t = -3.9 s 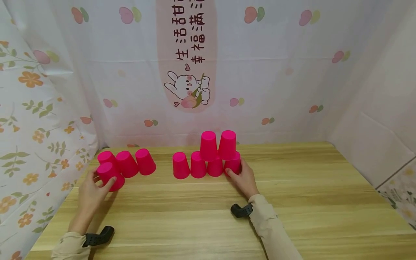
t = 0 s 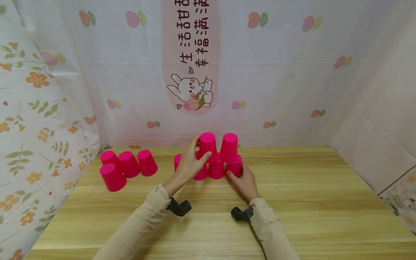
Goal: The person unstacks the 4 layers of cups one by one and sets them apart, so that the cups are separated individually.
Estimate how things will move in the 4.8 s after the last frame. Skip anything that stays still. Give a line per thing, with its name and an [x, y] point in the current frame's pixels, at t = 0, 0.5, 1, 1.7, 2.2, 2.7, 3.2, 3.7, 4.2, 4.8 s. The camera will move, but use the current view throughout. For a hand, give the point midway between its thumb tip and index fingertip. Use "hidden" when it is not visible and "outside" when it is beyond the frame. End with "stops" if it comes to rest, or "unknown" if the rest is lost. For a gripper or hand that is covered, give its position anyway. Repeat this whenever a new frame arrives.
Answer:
pink plastic cup: [208, 147] [197, 150] [189, 151] [162, 164] [148, 170] [139, 172] [136, 176] [133, 176] stops
left hand: [209, 146] [199, 149] [190, 151] [160, 163] [145, 169] [137, 172] [134, 175] [130, 175] [130, 176] [129, 178]

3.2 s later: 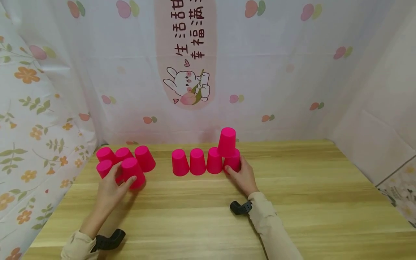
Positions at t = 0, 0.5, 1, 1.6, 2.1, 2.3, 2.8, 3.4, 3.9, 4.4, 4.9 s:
left hand: [131, 172] [127, 172] [127, 173] [126, 175] [127, 176] [127, 178] [129, 190] [153, 184] [181, 162] [211, 154] [225, 143]

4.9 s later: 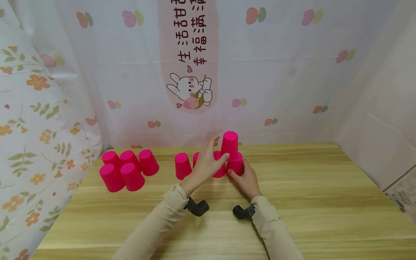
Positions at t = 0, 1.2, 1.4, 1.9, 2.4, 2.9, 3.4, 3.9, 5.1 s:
pink plastic cup: [229, 145] [209, 148] [186, 154] [166, 162] [155, 167] [157, 175] [158, 177] [153, 174] [151, 171]
left hand: [227, 146] [210, 147] [187, 153] [164, 161] [152, 167] [155, 174] [156, 175] [152, 174] [163, 182]

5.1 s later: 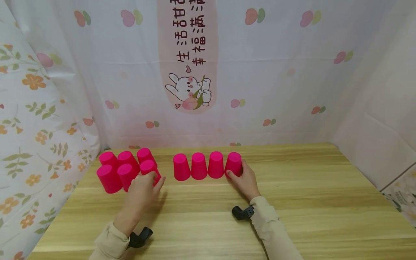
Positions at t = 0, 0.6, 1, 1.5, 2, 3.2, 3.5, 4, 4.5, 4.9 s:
pink plastic cup: [181, 167] [181, 167] [182, 167] [182, 167] [181, 166] [177, 175] [172, 187] [154, 192] [139, 198] [127, 199]
left hand: [161, 182] [176, 162] [182, 163] [182, 161] [181, 161] [176, 172] [171, 183] [152, 188] [137, 195] [125, 196]

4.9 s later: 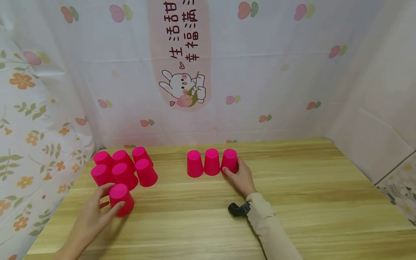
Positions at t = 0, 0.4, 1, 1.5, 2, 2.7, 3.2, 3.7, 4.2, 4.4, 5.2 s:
pink plastic cup: [122, 199] [110, 198] [105, 196] [107, 192] [108, 188] stops
left hand: [120, 196] [109, 194] [102, 192] [102, 189] [95, 185] [149, 175] [177, 162] [187, 152] [188, 151] [194, 151] [197, 156]

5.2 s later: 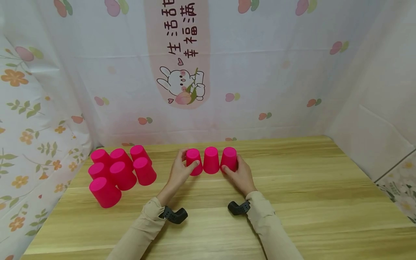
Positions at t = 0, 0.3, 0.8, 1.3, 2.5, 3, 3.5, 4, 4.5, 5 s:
pink plastic cup: [194, 162] [194, 162] [194, 162] [186, 167] [133, 192] [132, 191] [129, 189] [127, 189] stops
left hand: [196, 155] [196, 156] [195, 155] [186, 161] [131, 185] [129, 185] [126, 184] [121, 183] [124, 182] [164, 175]

